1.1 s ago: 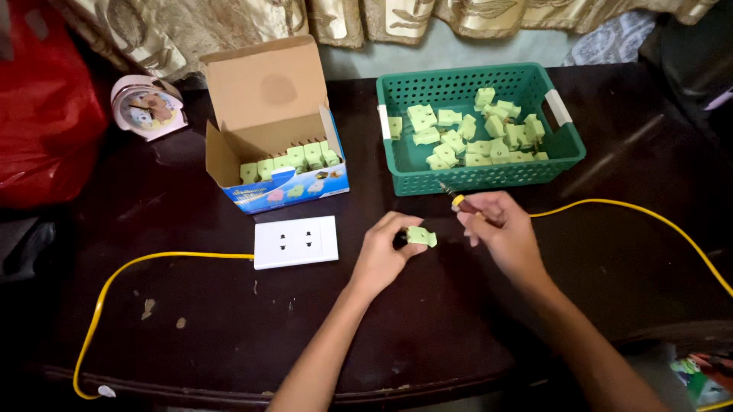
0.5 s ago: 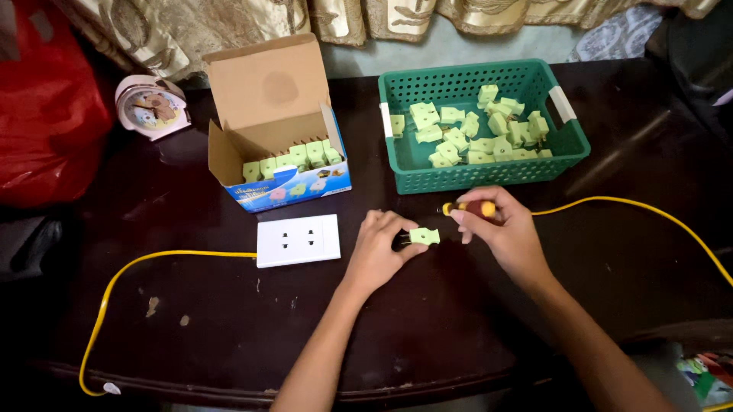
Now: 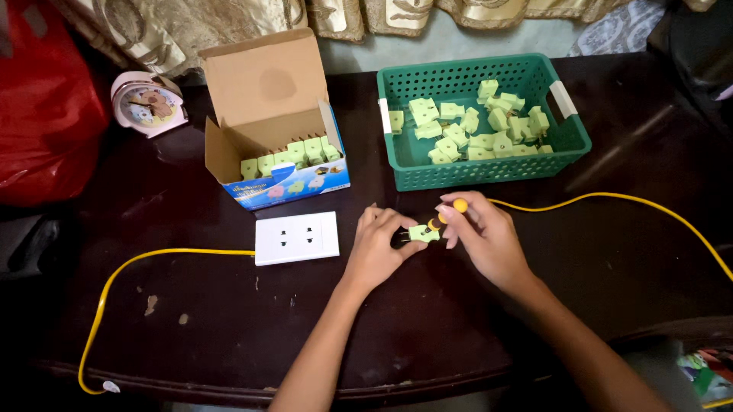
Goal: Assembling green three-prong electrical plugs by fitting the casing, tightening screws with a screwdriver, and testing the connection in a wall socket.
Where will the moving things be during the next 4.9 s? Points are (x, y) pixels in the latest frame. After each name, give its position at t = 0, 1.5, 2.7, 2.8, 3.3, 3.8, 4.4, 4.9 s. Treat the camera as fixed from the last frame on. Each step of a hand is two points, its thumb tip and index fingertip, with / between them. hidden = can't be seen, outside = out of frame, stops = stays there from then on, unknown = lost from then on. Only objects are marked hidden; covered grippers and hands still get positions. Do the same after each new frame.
right hand: (445, 210)/(442, 199) (447, 204)/(446, 182) (465, 192)/(448, 176) (466, 191)/(453, 174) (460, 195)/(453, 190) (454, 202)/(434, 185) (446, 204)/(444, 192) (450, 207)/(437, 202)

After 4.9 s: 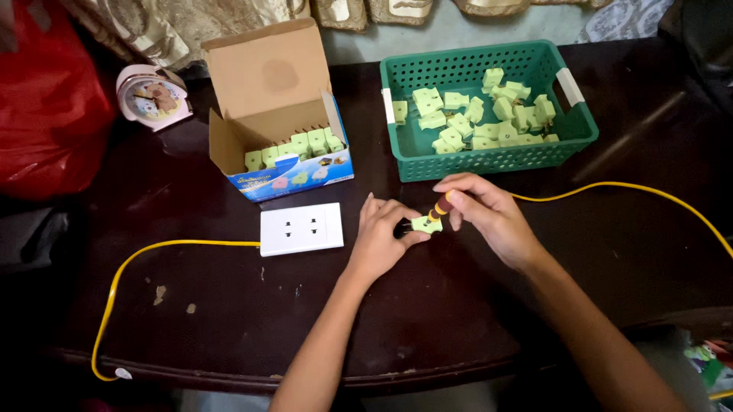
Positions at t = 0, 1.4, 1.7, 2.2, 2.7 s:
right hand: (455, 196)/(441, 192) (451, 196)/(434, 183) (459, 188)/(442, 168) (452, 190)/(448, 189) (445, 195)/(446, 185)

